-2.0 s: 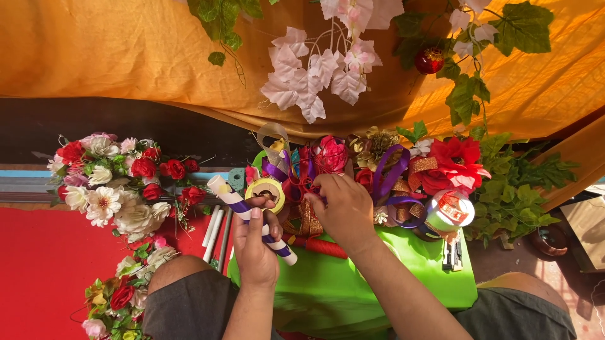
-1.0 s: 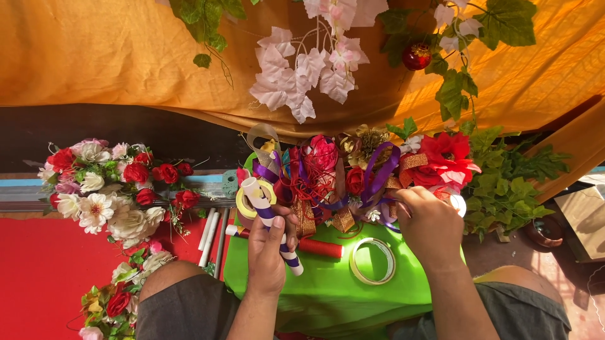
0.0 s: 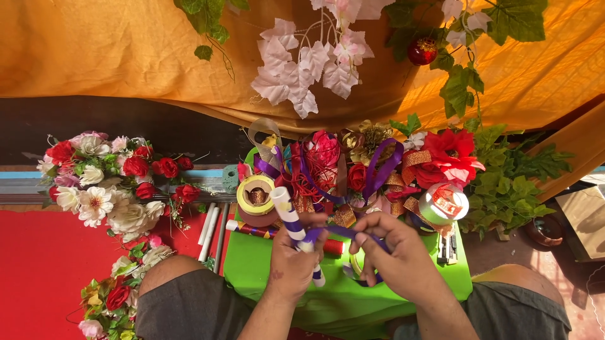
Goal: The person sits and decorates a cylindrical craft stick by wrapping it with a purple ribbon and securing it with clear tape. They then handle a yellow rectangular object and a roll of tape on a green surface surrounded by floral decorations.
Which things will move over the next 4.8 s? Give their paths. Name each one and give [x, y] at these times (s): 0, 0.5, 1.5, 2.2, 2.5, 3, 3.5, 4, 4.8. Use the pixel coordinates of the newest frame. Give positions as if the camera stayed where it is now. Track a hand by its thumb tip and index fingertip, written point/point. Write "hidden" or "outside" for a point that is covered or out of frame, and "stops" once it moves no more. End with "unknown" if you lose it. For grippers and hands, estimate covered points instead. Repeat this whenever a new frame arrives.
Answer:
white stick with purple spiral stripes: [299, 236] [316, 240] [330, 253] [310, 249] [318, 249] [324, 246] [323, 235] [343, 246] [348, 238]
short purple ribbon strip: [364, 239] [343, 241] [360, 240] [346, 230] [351, 238] [362, 265] [409, 298] [325, 255] [335, 245]
left hand: [328, 233]/[325, 221] [340, 240]/[337, 236] [328, 234]/[350, 226] [297, 214]/[327, 212] [306, 221]/[337, 216] [322, 228]/[332, 215] [317, 225]/[326, 211] [329, 234]/[338, 216] [337, 231]/[327, 224]
right hand: [357, 238]/[355, 236] [348, 237]/[342, 239] [344, 241]/[348, 234] [352, 233]/[353, 235] [347, 247]/[340, 243] [370, 275]/[363, 279] [407, 328]/[406, 313] [332, 243]/[337, 222] [332, 243]/[337, 216]

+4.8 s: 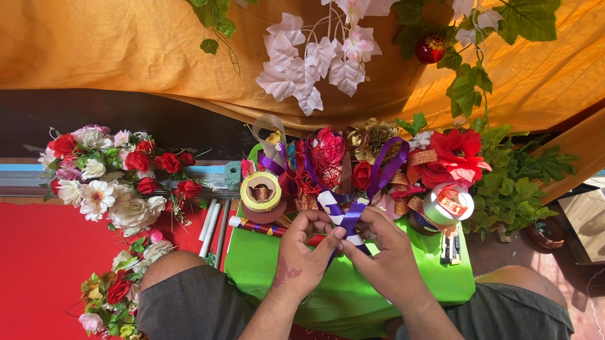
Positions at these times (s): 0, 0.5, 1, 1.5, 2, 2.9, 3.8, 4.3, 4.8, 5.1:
white stick with purple spiral stripes: [353, 236] [362, 239] [381, 235] [421, 225] [388, 228] [354, 239] [306, 246] [308, 248] [223, 229] [212, 231]
short purple ribbon strip: [338, 244] [334, 254] [303, 251] [229, 250] [288, 230] [334, 272] [418, 278] [348, 253] [306, 226] [295, 213]
left hand: [341, 230]/[331, 222] [336, 228]/[335, 231] [287, 214]/[288, 212] [209, 206]/[213, 205] [284, 222]/[281, 217] [332, 234]/[337, 216] [295, 226]/[316, 216] [324, 233]/[324, 230] [208, 210]/[218, 208] [190, 212]/[194, 210]
right hand: [336, 242]/[341, 215] [349, 236]/[354, 204] [381, 219]/[391, 201] [435, 209]/[431, 205] [388, 220]/[383, 218] [352, 245]/[349, 257] [399, 243]/[392, 240] [347, 256]/[341, 262] [383, 244]/[378, 241] [398, 225]/[394, 213]

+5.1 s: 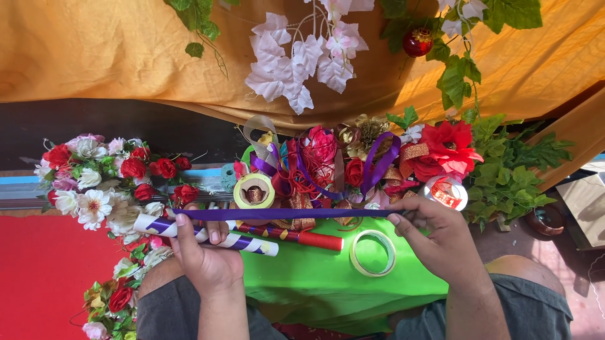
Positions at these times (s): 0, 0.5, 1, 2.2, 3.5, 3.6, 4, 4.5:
white stick with purple spiral stripes: [206, 235] [224, 234] [287, 241] [327, 256] [314, 241] [316, 241] [313, 241] [304, 237]
short purple ribbon strip: [288, 213] [303, 191] [326, 210] [359, 263] [356, 243] [357, 244] [357, 252] [349, 243]
thin roll of pale yellow tape: [372, 253] [372, 253] [372, 253] [372, 253] [372, 254] [372, 253] [372, 250] [385, 256]
left hand: [182, 217]/[187, 215] [208, 218]/[210, 222] [303, 225]/[303, 214] [353, 250]/[354, 237] [337, 233]/[335, 237] [338, 234]/[332, 242] [335, 232]/[328, 245] [327, 225]/[325, 233]
right hand: [392, 220]/[387, 208] [380, 224]/[384, 208] [354, 234]/[354, 225] [361, 249]/[361, 232] [377, 251]/[375, 230] [375, 247]/[370, 225] [372, 238]/[365, 228] [385, 237]/[383, 232]

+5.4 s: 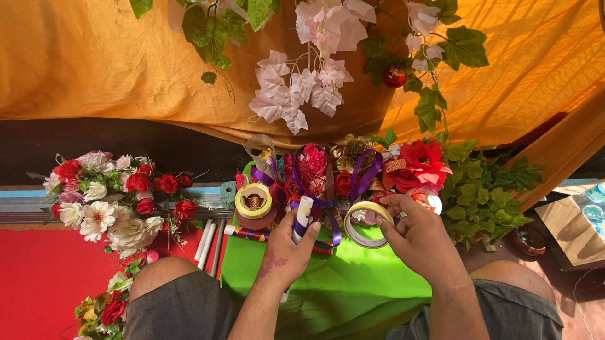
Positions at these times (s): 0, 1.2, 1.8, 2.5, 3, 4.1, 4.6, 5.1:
white stick with purple spiral stripes: [295, 242] [293, 262] stops
short purple ribbon strip: [334, 225] [317, 202] [317, 202] [317, 202] [317, 202] hidden hidden hidden
thin roll of pale yellow tape: [368, 225] [371, 221] [368, 223] [365, 224] [348, 225] [315, 226] [313, 223] [331, 238]
left hand: [317, 223]/[311, 211] [324, 275]/[323, 260] [313, 277]/[312, 257] [316, 277]/[304, 254] [329, 236]/[328, 213] [320, 241]/[314, 231] [315, 233]/[311, 224] [323, 243]/[329, 235]
right hand: [381, 224]/[381, 205] [384, 224]/[386, 208] [381, 227]/[382, 208] [374, 226]/[378, 209] [365, 231]/[364, 209] [369, 324]/[383, 323] unknown

